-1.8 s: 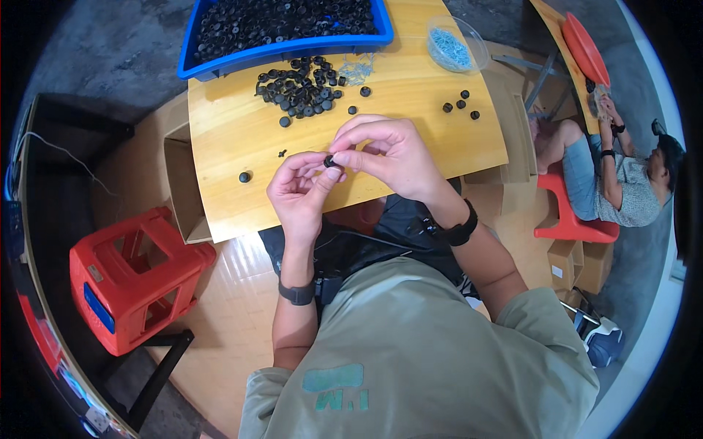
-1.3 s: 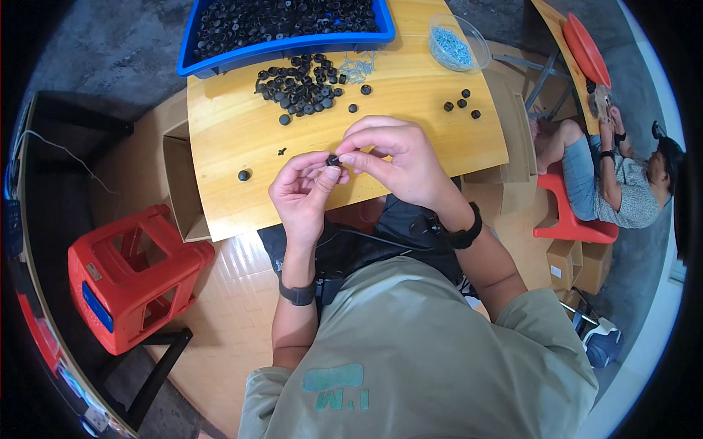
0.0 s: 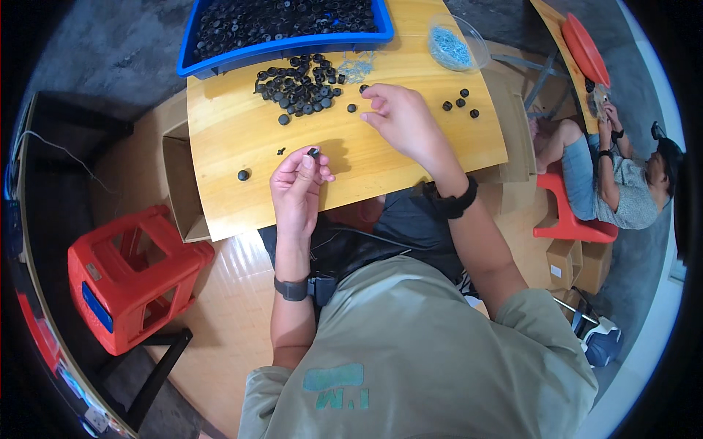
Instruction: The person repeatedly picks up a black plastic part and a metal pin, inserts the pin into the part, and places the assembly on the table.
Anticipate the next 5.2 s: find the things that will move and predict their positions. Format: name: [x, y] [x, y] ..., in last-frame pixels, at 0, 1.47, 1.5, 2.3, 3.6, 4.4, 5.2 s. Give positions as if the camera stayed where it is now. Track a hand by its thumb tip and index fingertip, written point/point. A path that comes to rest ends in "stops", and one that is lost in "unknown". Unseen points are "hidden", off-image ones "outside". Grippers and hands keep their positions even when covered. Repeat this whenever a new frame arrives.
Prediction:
black plastic cap part: [314, 154] [328, 162] [327, 162] [336, 164] [345, 169] [357, 159] [334, 170]
black plastic cap part: [364, 89] [347, 157] [347, 157] [346, 162] [348, 169] [357, 157] [336, 171]
small metal pin: [315, 150] [331, 161] [331, 161] hidden hidden hidden hidden
left hand: [309, 159]/[317, 149] [318, 167]/[330, 152] [318, 167]/[330, 152] [336, 175]/[330, 150] [347, 178]/[340, 155] [330, 167]/[335, 154] [320, 167]/[323, 152]
right hand: [367, 117]/[369, 97] [354, 165]/[348, 146] [354, 166]/[348, 147] [358, 175]/[351, 148] [365, 173]/[351, 160] [356, 169]/[356, 150] [340, 183]/[338, 159]

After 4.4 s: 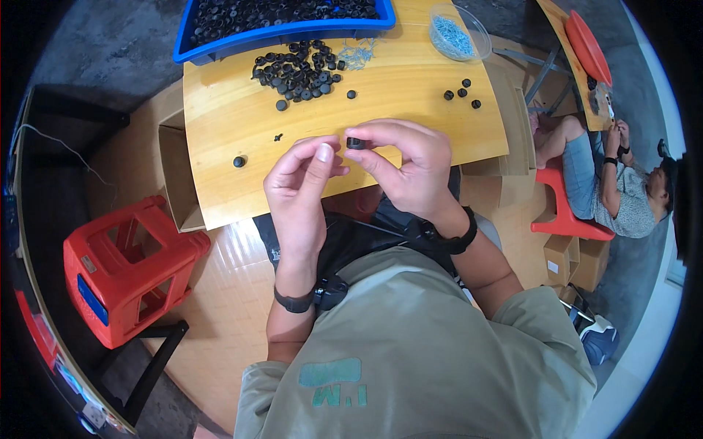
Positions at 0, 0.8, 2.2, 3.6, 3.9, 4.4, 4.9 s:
black plastic cap part: [355, 144] [331, 156] hidden [234, 169] stops
black plastic cap part: [355, 142] [333, 156] hidden [234, 169] stops
black plastic cap part: [351, 94] [351, 94] [351, 94] [325, 134] [298, 156] [301, 153] [313, 154]
left hand: [327, 152]/[333, 140] [317, 152]/[320, 137] [235, 159]/[223, 167] [328, 143]/[323, 128] [316, 146]/[311, 131] [289, 129]/[298, 118] [317, 135]/[311, 111]
right hand: [354, 155]/[354, 134] [338, 169]/[336, 145] [383, 102]/[383, 97] [374, 85]/[373, 80] [388, 40]/[389, 39] [398, 58]/[400, 60] [347, 120]/[337, 112]

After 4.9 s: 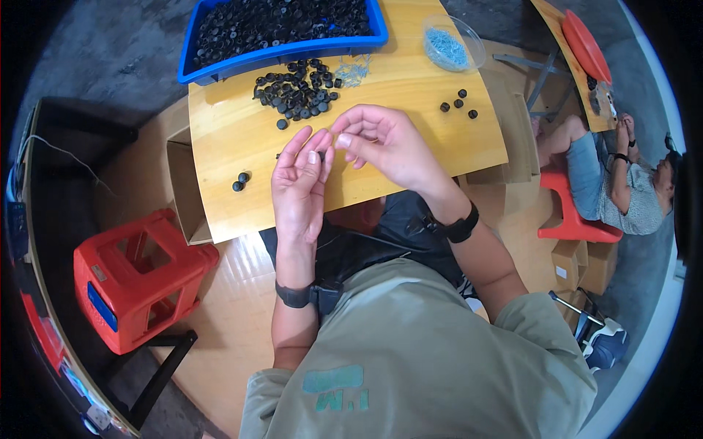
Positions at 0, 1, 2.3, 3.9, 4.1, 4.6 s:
black plastic cap part: [311, 172] [334, 175] [333, 166] [308, 154] [312, 157] [316, 160]
black plastic cap part: hidden hidden hidden [329, 147] [335, 150] [348, 151]
small metal pin: [332, 134] [337, 172] [331, 166] [309, 152] [313, 156] [318, 159]
left hand: [315, 154]/[308, 130] [329, 169]/[327, 135] [318, 169]/[336, 162] [293, 159]/[313, 148] [298, 162]/[316, 151] [302, 166]/[319, 154]
right hand: [340, 139]/[331, 131] [351, 174]/[340, 165] [342, 177]/[328, 160] [338, 159]/[327, 139] [346, 158]/[334, 141] [358, 161]/[348, 141]

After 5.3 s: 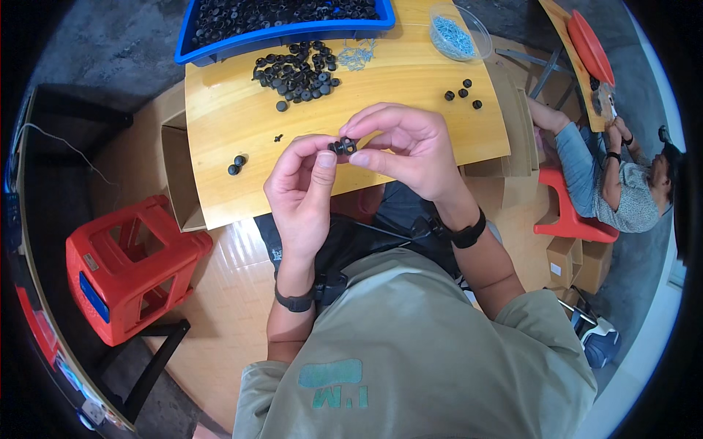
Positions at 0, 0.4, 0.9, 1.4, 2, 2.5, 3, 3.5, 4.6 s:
black plastic cap part: [335, 147] [335, 150] [336, 152] [342, 158] [351, 167] [356, 159] [334, 168] [244, 163] hidden
black plastic cap part: [347, 146] [344, 149] [344, 152] [345, 158] [352, 167] [357, 158] [335, 168] [246, 163] hidden
left hand: [331, 151]/[334, 139] [331, 155]/[333, 144] [334, 155]/[331, 147] [339, 164]/[336, 156] [333, 163]/[339, 154] [374, 179]/[351, 132] [336, 184]/[330, 159] [242, 170]/[237, 156] [224, 157]/[216, 146]
right hand: [360, 159]/[352, 133] [357, 162]/[348, 137] [355, 162]/[346, 141] [357, 169]/[347, 153] [353, 175]/[350, 152] [359, 171]/[353, 147] [341, 174]/[332, 145] [330, 174]/[330, 166] [306, 103]/[306, 95]

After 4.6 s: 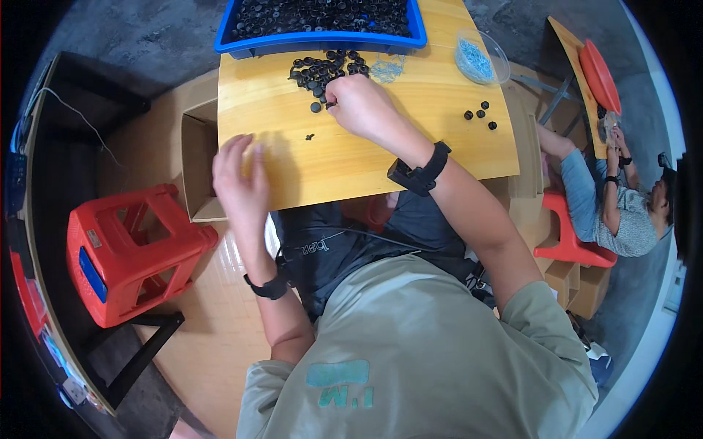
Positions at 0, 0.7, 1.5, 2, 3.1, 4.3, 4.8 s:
black plastic cap part: [328, 105] [343, 145] [344, 149] [343, 148] [339, 154] [376, 153] hidden
small metal pin: hidden hidden hidden hidden [413, 84] [395, 140] [389, 144]
left hand: [255, 148]/[248, 137] [346, 149]/[343, 140] [350, 157]/[344, 146] [348, 155]/[342, 144] [347, 152]/[343, 144] [392, 141]/[393, 132] [382, 143]/[380, 132]
right hand: [336, 109]/[337, 101] [405, 90]/[404, 89] [418, 56]/[417, 56] [416, 83]/[416, 82] [419, 80]/[416, 80] [398, 143]/[394, 129] [404, 146]/[404, 135]

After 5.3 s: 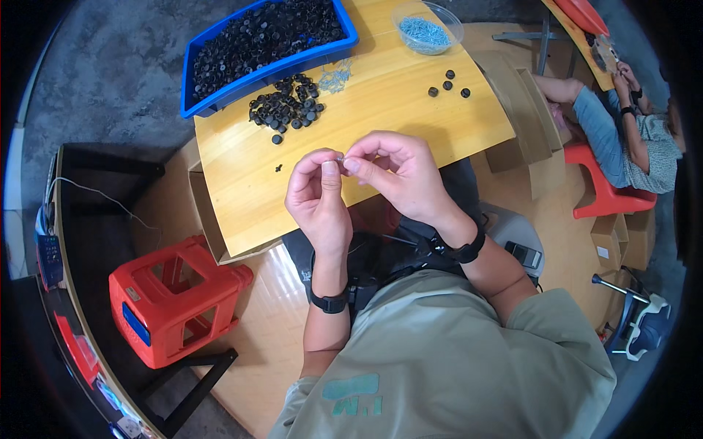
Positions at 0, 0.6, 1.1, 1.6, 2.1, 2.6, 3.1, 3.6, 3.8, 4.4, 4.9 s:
black plastic cap part: hidden hidden hidden [307, 163] [307, 163] [307, 163] [307, 163] [305, 167] [318, 167] [330, 198] [292, 179]
small metal pin: [343, 160] [347, 166] [346, 175] [353, 177] [363, 171] [362, 180] [369, 151] [367, 147] [352, 168] [346, 192] [306, 170]
small metal pin: hidden hidden hidden hidden [357, 170] [358, 179] [349, 163] [342, 149] [342, 149] hidden hidden
left hand: [330, 164]/[329, 154] [332, 166]/[334, 161] [330, 169]/[337, 168] [339, 161]/[348, 182] [346, 163]/[360, 183] [351, 174]/[359, 184] [352, 158]/[348, 160] [309, 168]/[302, 158] [324, 173]/[316, 161] [349, 201]/[343, 183] [305, 179]/[302, 165]
right hand: [351, 162]/[348, 162] [357, 167]/[356, 162] [358, 176]/[355, 170] [370, 177]/[365, 169] [373, 173]/[373, 168] [374, 177]/[374, 171] [379, 158]/[378, 151] [376, 152]/[370, 145] [363, 167]/[354, 159] [357, 191]/[353, 181] [329, 133]/[330, 132]

